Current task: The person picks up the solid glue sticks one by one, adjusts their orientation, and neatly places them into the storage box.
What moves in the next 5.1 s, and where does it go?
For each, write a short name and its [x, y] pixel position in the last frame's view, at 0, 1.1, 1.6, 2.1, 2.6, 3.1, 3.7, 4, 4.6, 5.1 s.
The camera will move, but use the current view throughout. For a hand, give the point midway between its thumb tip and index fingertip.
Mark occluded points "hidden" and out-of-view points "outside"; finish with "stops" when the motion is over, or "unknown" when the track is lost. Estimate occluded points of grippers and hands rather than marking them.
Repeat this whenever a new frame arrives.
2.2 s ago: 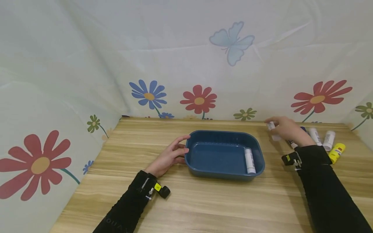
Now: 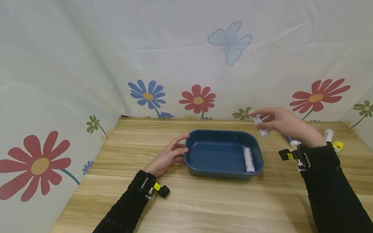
white glue stick: [261, 126] [255, 129] [255, 130] [256, 130] [252, 135] [249, 139] [243, 144] [243, 144] [241, 148] [241, 149]
right hand: [253, 121] [249, 126] [249, 128] [249, 128] [245, 133] [241, 135] [236, 141] [236, 141] [235, 144] [235, 146]

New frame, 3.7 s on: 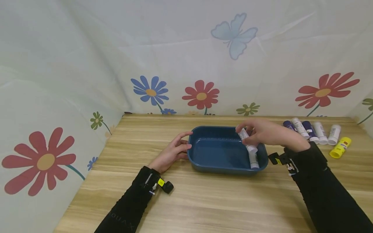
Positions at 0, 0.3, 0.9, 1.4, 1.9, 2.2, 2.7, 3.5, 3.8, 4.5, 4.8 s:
white glue stick: [247, 140] [247, 141] [246, 145] [245, 145] [246, 147] [248, 150] [247, 151] [245, 154] stops
right hand: [240, 137] [240, 137] [239, 141] [238, 142] [239, 145] [241, 146] [241, 148] [240, 151] [240, 151] [237, 143] [237, 134]

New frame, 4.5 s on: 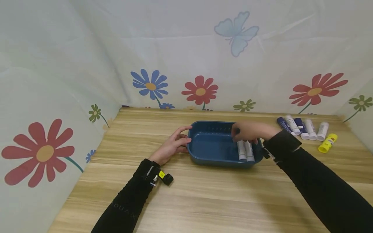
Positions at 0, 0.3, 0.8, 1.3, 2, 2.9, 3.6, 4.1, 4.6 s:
right hand: [234, 138] [235, 130] [242, 118] [245, 117] [262, 112] [280, 107] [282, 108] [282, 110] [281, 111]

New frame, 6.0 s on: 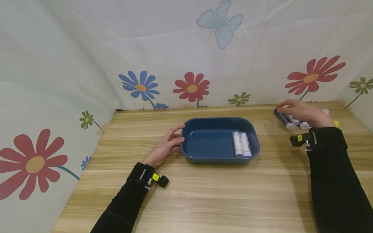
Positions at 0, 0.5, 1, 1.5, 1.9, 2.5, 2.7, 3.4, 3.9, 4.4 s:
dark blue glue stick with white base: [284, 118] [284, 118] [283, 118] [279, 120] [276, 121] [276, 122] [276, 122] [275, 117] [270, 110] [264, 110]
right hand: [276, 109] [276, 110] [275, 111] [272, 116] [272, 120] [270, 122] [270, 122] [268, 114] [265, 110] [258, 110]

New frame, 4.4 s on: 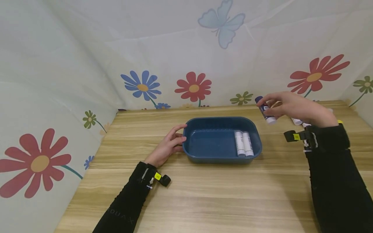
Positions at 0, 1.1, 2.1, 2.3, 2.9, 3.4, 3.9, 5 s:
dark blue glue stick with white base: [266, 110] [246, 119] [241, 123] [240, 124] [238, 126] [237, 127] [237, 133] [235, 139]
right hand: [261, 110] [241, 120] [237, 124] [236, 125] [234, 127] [234, 128] [231, 133] [231, 138]

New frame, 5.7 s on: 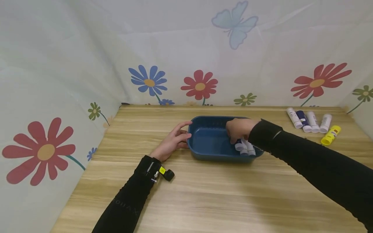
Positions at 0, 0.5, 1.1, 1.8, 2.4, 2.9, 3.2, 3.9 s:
right hand: [233, 140] [232, 141] [231, 140] [230, 121] [242, 107] [256, 99] [262, 98] [287, 95]

